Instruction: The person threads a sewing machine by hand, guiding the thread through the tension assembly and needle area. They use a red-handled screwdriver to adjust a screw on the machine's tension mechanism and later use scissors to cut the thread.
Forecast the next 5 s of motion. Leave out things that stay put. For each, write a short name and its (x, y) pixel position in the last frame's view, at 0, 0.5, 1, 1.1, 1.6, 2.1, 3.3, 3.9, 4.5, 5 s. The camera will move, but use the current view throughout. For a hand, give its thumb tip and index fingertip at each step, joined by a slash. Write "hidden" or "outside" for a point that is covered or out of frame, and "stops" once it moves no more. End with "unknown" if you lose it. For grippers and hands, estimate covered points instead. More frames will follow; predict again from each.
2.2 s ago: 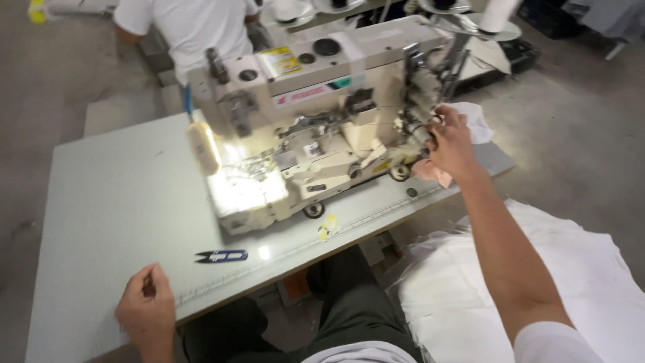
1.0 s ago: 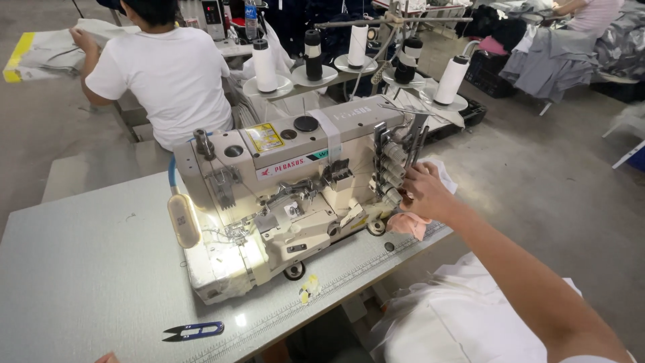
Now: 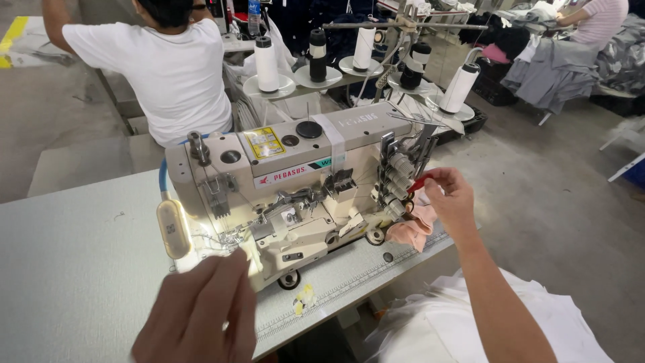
red-handled screwdriver: (419, 183) (445, 175) (489, 221) (467, 245) (396, 258) (339, 297) hidden (274, 250) (265, 245) (266, 245)
blue thread snips: (186, 337) (186, 337) (186, 337) (186, 337) (186, 337) (186, 337) (220, 329) (260, 241) (248, 240) (250, 241)
left hand: (243, 269)/(248, 256) (263, 223)/(285, 218) (278, 242)/(297, 242) (285, 272)/(284, 277) (228, 249)/(223, 237) (243, 243)/(234, 234) (233, 244)/(223, 232) (236, 237)/(230, 232) (234, 235)/(230, 239) (230, 236)/(227, 244)
right hand: (428, 182)/(426, 178) (463, 169)/(464, 164) (511, 202)/(508, 207) (490, 212)/(491, 213) (384, 255)/(377, 252) (323, 297)/(322, 284) (240, 343)/(243, 342) (261, 253)/(258, 240) (258, 246)/(260, 241) (256, 247)/(261, 243)

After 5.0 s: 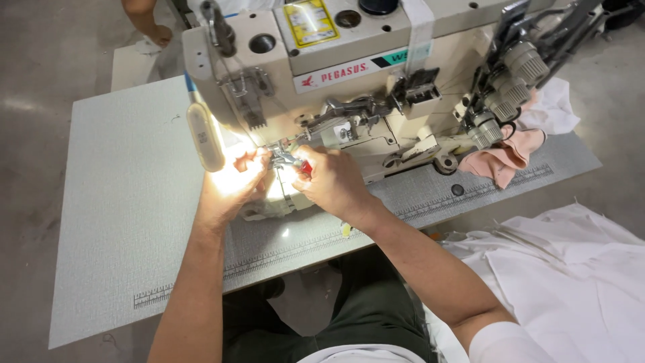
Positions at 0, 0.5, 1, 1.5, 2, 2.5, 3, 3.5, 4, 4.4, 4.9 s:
red-handled screwdriver: (305, 168) (306, 166) (308, 166) (307, 162) (300, 163) (296, 176) (293, 194) (305, 240) (337, 220) (374, 198) (452, 151)
blue thread snips: (292, 160) (298, 161) (304, 161) (304, 158) (300, 164) (297, 179) (286, 193) (297, 236) (279, 226) (289, 225) (289, 225)
left hand: (267, 155)/(265, 163) (266, 156)/(262, 165) (260, 161)/(260, 163) (259, 162)/(261, 156) (262, 164)/(263, 158) (267, 166)/(267, 168) (262, 168)/(261, 178) (266, 165)/(268, 169) (265, 189)/(268, 203) (254, 169)/(238, 168) (247, 171)/(250, 173)
right hand: (294, 170)/(300, 165) (291, 168)/(289, 160) (289, 167)/(287, 156) (283, 172)/(281, 157) (282, 174)/(276, 159) (275, 188)/(273, 173) (274, 202)/(271, 190) (293, 242)/(295, 232) (283, 232)/(276, 225) (301, 231)/(280, 225) (411, 114)/(412, 101)

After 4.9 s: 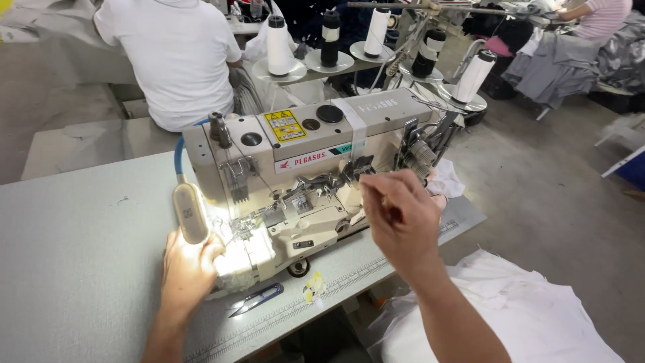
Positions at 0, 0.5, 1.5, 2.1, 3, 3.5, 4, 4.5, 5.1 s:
red-handled screwdriver: (394, 213) (349, 189) (336, 201) (344, 185) (336, 192) (331, 195) (332, 191) (342, 188) (351, 269)
left hand: (215, 248)/(216, 250) (219, 249)/(216, 254) (219, 252)/(212, 253) (219, 252)/(212, 254) (221, 253)/(212, 254) (218, 253)/(212, 253) (218, 253)/(212, 254) (216, 256)/(207, 257) (238, 250)/(214, 242)
right hand: (364, 189)/(364, 181) (328, 174)/(324, 170) (339, 193)/(326, 190) (355, 182)/(330, 187) (323, 188)/(312, 184) (319, 191)/(314, 186) (325, 184)/(311, 187) (328, 182)/(320, 188) (325, 267)/(321, 271)

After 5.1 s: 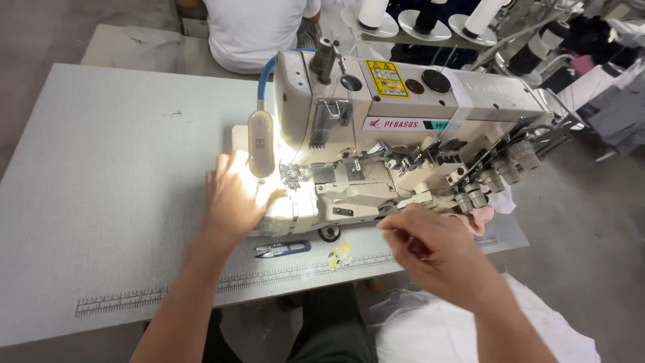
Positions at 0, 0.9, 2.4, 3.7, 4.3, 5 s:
red-handled screwdriver: (417, 247) (314, 209) (316, 207) (353, 198) (343, 206) (337, 186)
left hand: (286, 192)/(263, 178) (297, 177)/(295, 156) (303, 189)/(296, 187) (303, 171)/(302, 168) (300, 194)/(301, 198) (297, 205)/(295, 207)
right hand: (388, 237)/(383, 239) (310, 189)/(311, 182) (307, 190)/(311, 188) (321, 188)/(324, 192) (310, 201)/(313, 203) (309, 179)/(301, 179)

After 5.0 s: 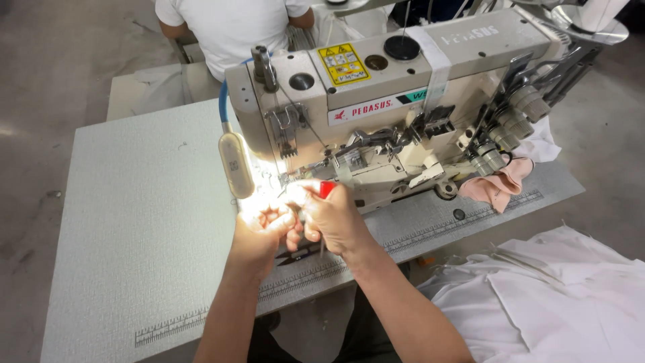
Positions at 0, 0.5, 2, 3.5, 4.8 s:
red-handled screwdriver: (326, 191) (321, 209) (391, 168) (385, 145) (379, 174)
left hand: (296, 216)/(294, 218) (284, 198)/(285, 197) (282, 184)/(281, 197) (274, 189)/(274, 211) (276, 192)/(272, 211)
right hand: (295, 191)/(288, 192) (304, 220)/(302, 207) (418, 153)/(375, 143) (360, 136)/(348, 127) (377, 143)/(362, 139)

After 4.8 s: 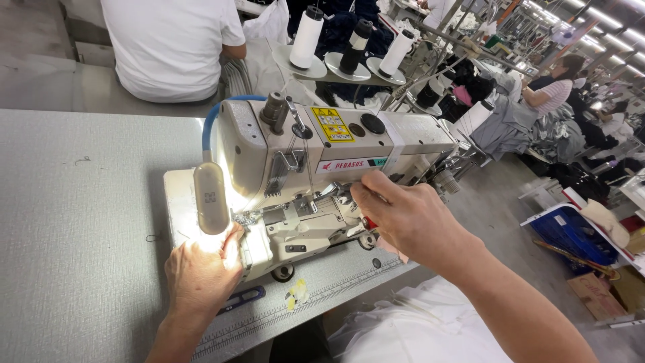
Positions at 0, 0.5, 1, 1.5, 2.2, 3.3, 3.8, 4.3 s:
red-handled screwdriver: (369, 222) (383, 218) (385, 211) (384, 208) (382, 213) (385, 197) (411, 160) outside
left hand: (237, 230)/(224, 251) (237, 230)/(230, 245) (237, 237)/(242, 240) (239, 240)/(238, 242) (237, 247)/(238, 244) (237, 241)/(237, 243) (230, 246)/(229, 238) (208, 259)/(205, 249)
right hand: (368, 196)/(358, 190) (382, 207)/(365, 194) (379, 196)/(365, 191) (377, 195)/(364, 182) (386, 202)/(366, 191) (372, 195)/(374, 200) (378, 180)/(364, 180) (612, 185)/(565, 183)

